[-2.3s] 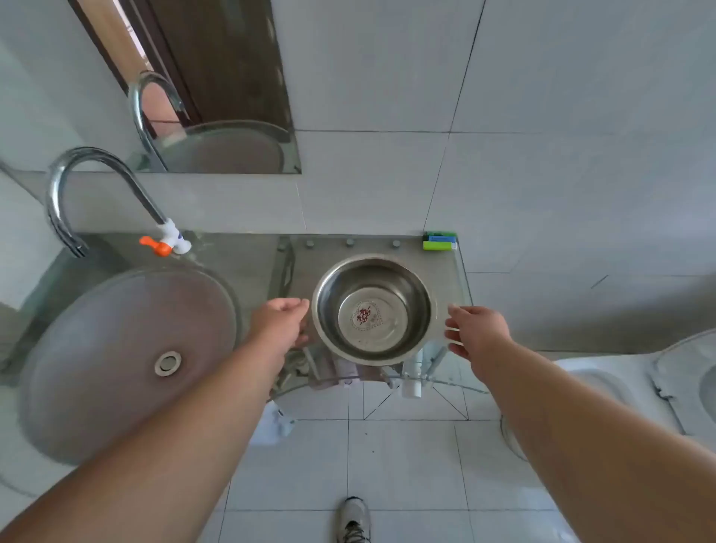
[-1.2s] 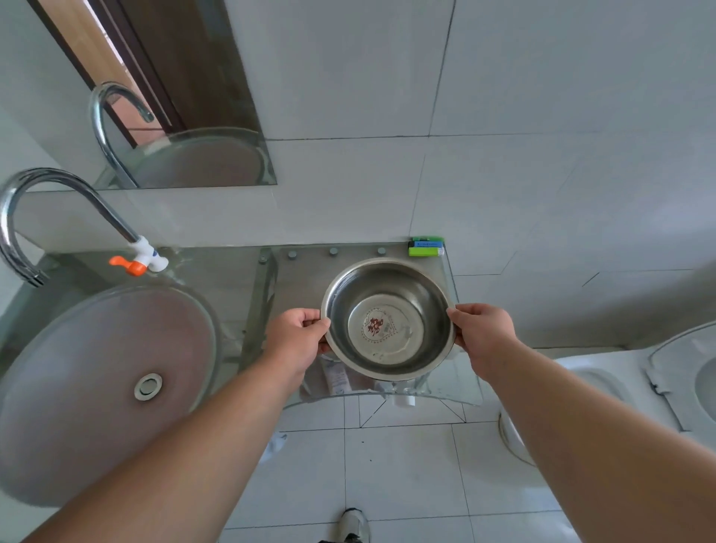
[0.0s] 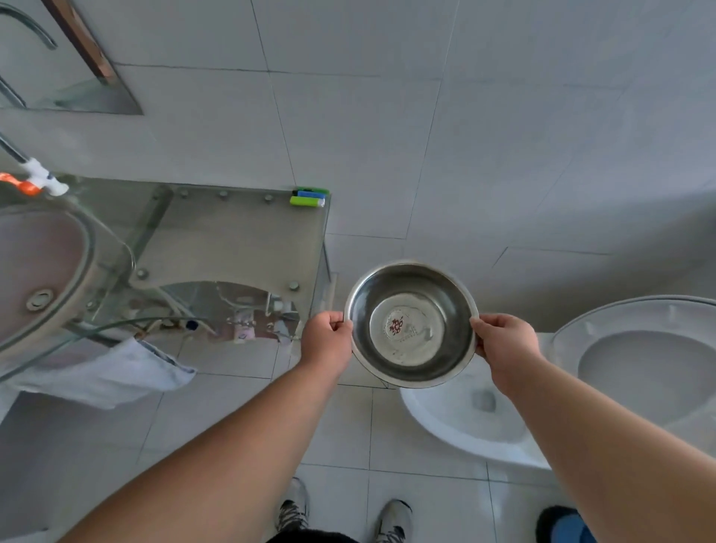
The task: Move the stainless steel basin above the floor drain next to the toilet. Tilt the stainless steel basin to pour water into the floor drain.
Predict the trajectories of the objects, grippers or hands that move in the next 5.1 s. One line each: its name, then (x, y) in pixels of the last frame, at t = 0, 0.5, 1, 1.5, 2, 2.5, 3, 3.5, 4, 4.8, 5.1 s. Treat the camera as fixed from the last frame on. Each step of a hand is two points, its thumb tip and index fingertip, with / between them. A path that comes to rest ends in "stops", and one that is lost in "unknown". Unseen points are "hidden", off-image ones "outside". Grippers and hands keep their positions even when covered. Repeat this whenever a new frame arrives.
stainless steel basin: (411, 324) (379, 362) (354, 378) (346, 387) (347, 393) (349, 382) (346, 371) (342, 367) stops
left hand: (346, 322)/(353, 320) (324, 357)/(328, 356) (307, 371)/(313, 372) (303, 379)/(307, 378) (309, 385)/(315, 386) (316, 378)/(321, 379) (317, 367)/(321, 367) (315, 364)/(319, 362) stops
right hand: (472, 322)/(468, 324) (431, 368)/(428, 370) (397, 385)/(395, 386) (385, 395)/(382, 396) (382, 404)/(379, 403) (379, 387)/(376, 388) (374, 374)/(373, 375) (370, 370)/(369, 370) stops

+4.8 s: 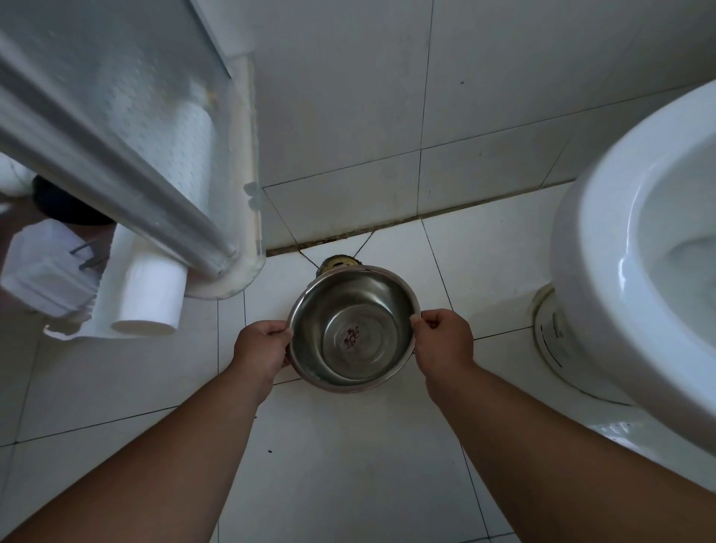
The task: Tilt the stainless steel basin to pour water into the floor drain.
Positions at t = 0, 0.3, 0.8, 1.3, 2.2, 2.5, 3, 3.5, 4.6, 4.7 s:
right hand: (415, 315)/(414, 321) (416, 315)/(412, 321) (419, 313)/(415, 321) (426, 311)/(421, 318) (428, 310)/(422, 318) (429, 309)/(423, 322) (427, 304)/(421, 316) stops

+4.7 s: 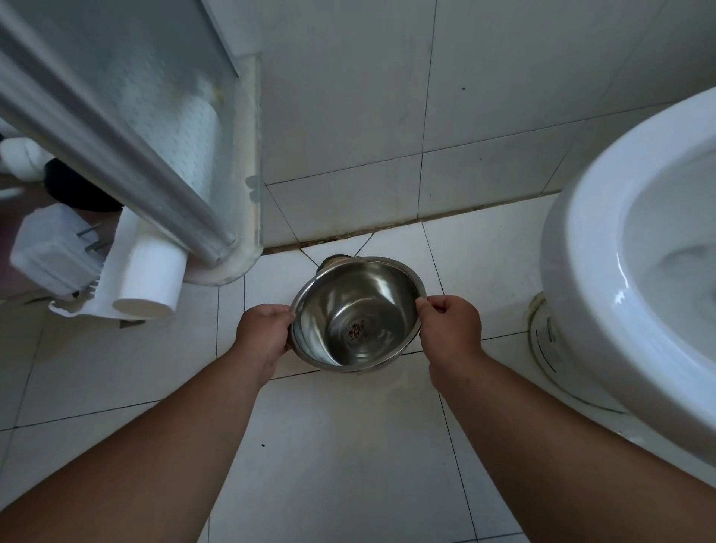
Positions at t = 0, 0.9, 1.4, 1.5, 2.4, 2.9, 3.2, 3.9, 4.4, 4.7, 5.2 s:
left hand: (293, 323)/(302, 317) (294, 323)/(306, 316) (294, 321)/(306, 315) (294, 321)/(304, 314) (295, 320)/(305, 314) (295, 320)/(305, 314) (294, 319)/(305, 313) (294, 320)/(302, 319) (292, 318)/(297, 318) (291, 316)/(295, 315) (294, 305)/(298, 308)
right hand: (424, 299)/(418, 312) (423, 296)/(416, 309) (424, 293)/(416, 305) (424, 293)/(416, 306) (423, 292)/(414, 304) (423, 291)/(417, 308) (423, 291)/(416, 306) (419, 288)/(411, 305) (414, 285)/(406, 301) (412, 282)/(406, 294) (409, 282)/(403, 292)

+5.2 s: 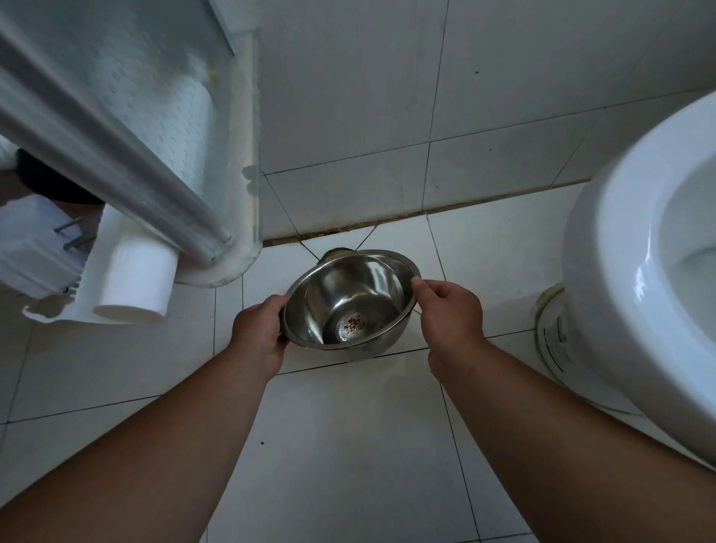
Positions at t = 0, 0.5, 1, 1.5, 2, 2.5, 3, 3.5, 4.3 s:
stainless steel basin: (350, 303) (349, 303) (346, 305) (344, 301) (343, 300) (340, 295) (340, 288) (341, 282) (337, 263)
left hand: (294, 301)/(298, 304) (279, 288)/(295, 299) (268, 285)/(297, 298) (258, 277)/(298, 295) (243, 271)/(293, 288) (242, 266)/(288, 282) (245, 260)/(287, 274) (250, 260)/(284, 270) (245, 247)/(280, 253)
right hand: (415, 279)/(409, 290) (416, 277)/(412, 287) (415, 273)/(410, 288) (424, 270)/(405, 291) (425, 309)/(405, 271) (419, 311)/(404, 265) (418, 306)/(407, 254) (420, 304)/(408, 252) (414, 302)/(404, 244)

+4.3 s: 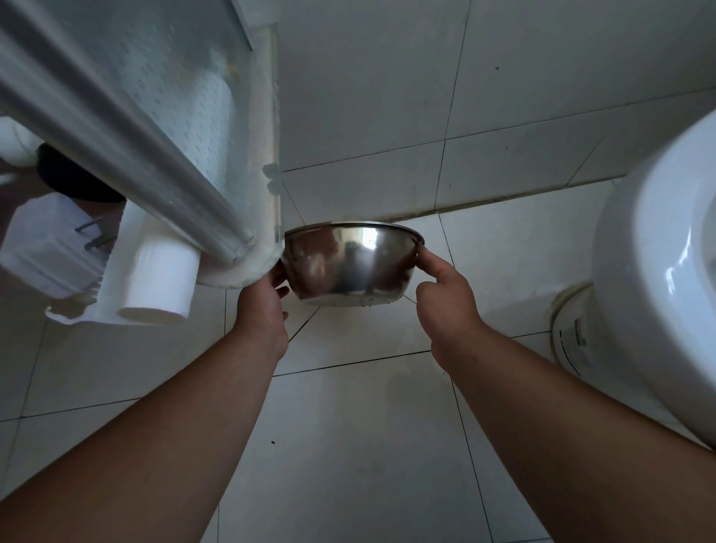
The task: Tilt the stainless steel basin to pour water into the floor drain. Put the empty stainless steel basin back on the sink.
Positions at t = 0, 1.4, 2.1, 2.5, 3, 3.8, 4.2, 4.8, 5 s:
stainless steel basin: (351, 263) (374, 273) (406, 365) (545, 541) hidden hidden hidden hidden hidden
left hand: (260, 247)/(293, 252) (309, 286)/(316, 271) (319, 375)/(326, 360) outside/(309, 491) unknown
right hand: (430, 303)/(419, 244) (445, 269)/(435, 277) (505, 367)/(503, 360) outside unknown

